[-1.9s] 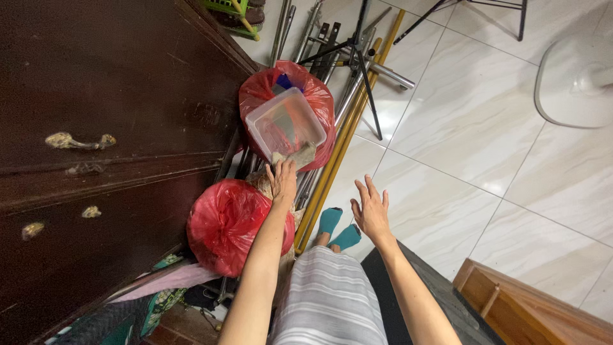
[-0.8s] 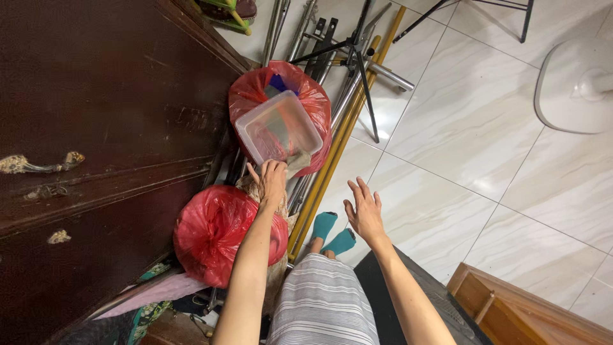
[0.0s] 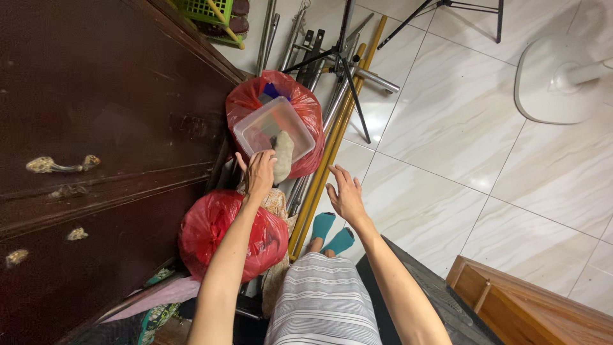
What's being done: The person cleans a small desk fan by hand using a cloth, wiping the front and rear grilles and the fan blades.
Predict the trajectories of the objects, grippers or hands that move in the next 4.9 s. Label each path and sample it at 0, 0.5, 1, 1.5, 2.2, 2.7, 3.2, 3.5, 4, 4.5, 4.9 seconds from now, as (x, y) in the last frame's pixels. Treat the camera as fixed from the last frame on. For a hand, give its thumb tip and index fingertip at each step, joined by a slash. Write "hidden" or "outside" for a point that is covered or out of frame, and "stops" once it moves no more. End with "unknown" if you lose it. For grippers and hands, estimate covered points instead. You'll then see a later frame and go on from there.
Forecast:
grey-beige cleaning cloth: (282, 158) (317, 162) (399, 189) (476, 228) (545, 303) outside outside outside outside outside outside
left hand: (275, 160)/(274, 154) (304, 179)/(314, 175) (383, 209)/(374, 167) (481, 231)/(476, 201) (568, 272)/(564, 258) outside outside outside outside outside outside
right hand: (328, 186)/(329, 166) (327, 172)/(324, 169) (418, 196)/(436, 173) (499, 226)/(500, 220) (552, 316)/(583, 302) outside outside outside outside outside outside

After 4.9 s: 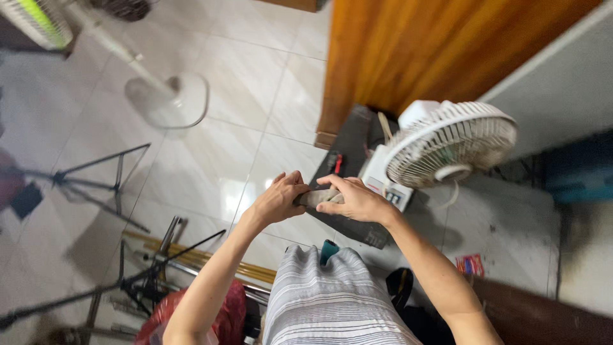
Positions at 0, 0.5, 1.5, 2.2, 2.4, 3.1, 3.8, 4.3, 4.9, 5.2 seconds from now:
grey-beige cleaning cloth: (319, 198) (240, 214) (135, 304) (138, 315) (137, 314) (137, 310) (140, 309) (144, 277) (218, 153) (324, 121)
left hand: (301, 210)/(309, 193) (245, 231)/(227, 223) (136, 316)/(128, 321) (135, 326)/(131, 328) (136, 325)/(131, 326) (144, 316)/(135, 324) (149, 310)/(141, 317) (157, 292)/(114, 298) (217, 179)/(191, 159) (305, 135)/(301, 110)
right hand: (321, 210)/(323, 186) (252, 220)/(243, 207) (135, 322)/(141, 297) (128, 331)/(149, 305) (126, 330)/(151, 307) (131, 315)/(129, 312) (137, 318)/(130, 304) (159, 269)/(156, 260) (231, 153)/(236, 146) (333, 125)/(342, 121)

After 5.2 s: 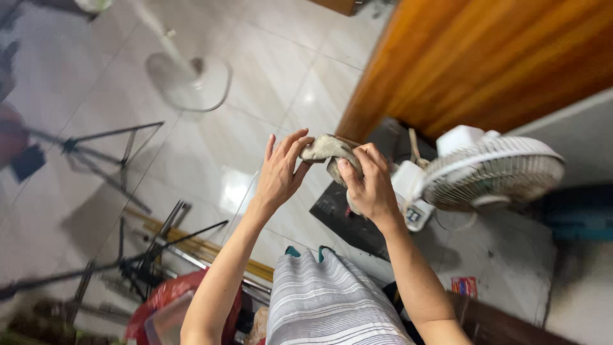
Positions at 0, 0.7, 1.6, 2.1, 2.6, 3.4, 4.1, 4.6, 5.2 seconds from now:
grey-beige cleaning cloth: (331, 153) (439, 211) (507, 161) (466, 212) (485, 180) (482, 184) (488, 177) (519, 172) (490, 173)
small white desk fan: (474, 175) (474, 175) (443, 180) (457, 180) (452, 177) (452, 178) (447, 179) stops
left hand: (310, 163)/(309, 138) (442, 200)/(442, 188) (442, 167)/(452, 153) (443, 159)/(450, 149) (444, 156)/(444, 147) (442, 156)/(445, 148) (448, 160)/(447, 144) stops
right hand: (340, 162)/(349, 156) (449, 210)/(460, 196) (468, 170)/(486, 154) (473, 206)/(486, 195) (459, 187)/(468, 173) (455, 191)/(464, 180) (469, 175)/(478, 165) (489, 168)/(498, 161) (464, 165)/(473, 157)

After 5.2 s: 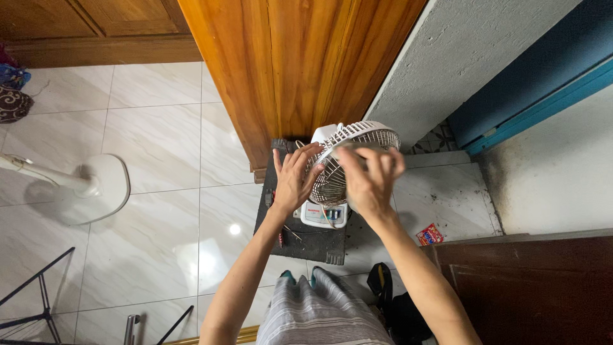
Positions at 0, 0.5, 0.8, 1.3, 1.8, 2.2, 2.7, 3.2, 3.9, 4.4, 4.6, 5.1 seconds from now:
grey-beige cleaning cloth: (362, 158) (364, 150) (349, 143) (382, 173) (367, 136) (380, 167) (372, 163) (391, 145) (390, 184) (380, 153) (389, 173) (372, 208)
small white desk fan: (340, 168) (338, 168) (340, 170) (348, 168) (343, 172) (343, 171) (344, 172) (349, 171) (353, 170) (354, 170) (358, 171) (360, 169)
left hand: (323, 166)/(320, 150) (325, 169)/(320, 150) (326, 166)/(317, 149) (327, 163)/(321, 145) (337, 151)/(331, 142) (333, 151)/(330, 144) (331, 150)/(328, 143) (334, 148)/(329, 140) (333, 145)/(326, 138) (339, 146)/(331, 136) (339, 144)/(331, 135) (334, 149)/(334, 138)
right hand: (341, 160)/(340, 153) (349, 158)/(341, 152) (344, 161)/(325, 154) (391, 139)/(387, 128) (361, 148)/(350, 138) (384, 139)/(377, 132) (364, 143)/(356, 135) (387, 136)/(381, 128) (402, 159)/(395, 150) (385, 144)/(382, 130) (393, 154)/(392, 142) (378, 188)/(381, 183)

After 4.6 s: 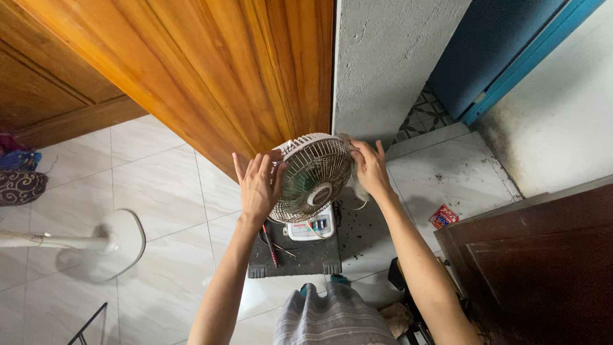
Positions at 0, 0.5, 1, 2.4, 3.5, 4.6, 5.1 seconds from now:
grey-beige cleaning cloth: (356, 172) (354, 208) (349, 185) (309, 231) (255, 228) (261, 183) (255, 215)
small white desk fan: (310, 184) (312, 181) (306, 182) (294, 187) (294, 187) (286, 193) (288, 193)
left hand: (284, 162)/(277, 155) (281, 168)/(279, 157) (270, 207)/(258, 191) (254, 222)/(249, 200) (272, 244)/(254, 224) (264, 187)/(259, 171) (255, 211)/(252, 201)
right hand: (356, 152)/(351, 141) (356, 187)/(358, 181) (356, 177)/(360, 169) (299, 242)/(301, 236) (270, 229)/(267, 223) (299, 188)/(294, 167) (300, 188)/(293, 167)

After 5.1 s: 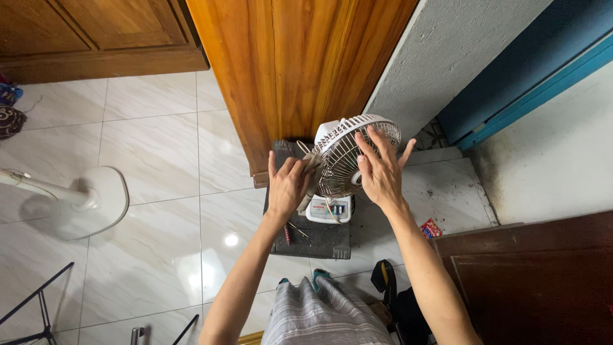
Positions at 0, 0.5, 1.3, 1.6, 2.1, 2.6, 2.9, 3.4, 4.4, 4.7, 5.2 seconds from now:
grey-beige cleaning cloth: (309, 176) (325, 151) (321, 152) (303, 184) (334, 210) (387, 137) (378, 140) (370, 171) (375, 168) (373, 175) (384, 135)
left hand: (310, 171)/(309, 162) (327, 157)/(322, 143) (322, 153)/(319, 145) (302, 177)/(301, 168) (329, 189)/(329, 181) (337, 160)/(330, 132) (339, 160)/(333, 134) (338, 158)/(333, 133) (348, 151)/(338, 125) stops
right hand: (363, 156)/(359, 136) (362, 158)/(357, 140) (361, 156)/(357, 137) (359, 158)/(356, 136) (336, 201)/(343, 186) (374, 132)/(367, 120) (356, 148)/(358, 134) (367, 175)/(364, 170) (372, 168)/(370, 160) (370, 177)/(365, 168) (387, 140)/(389, 129)

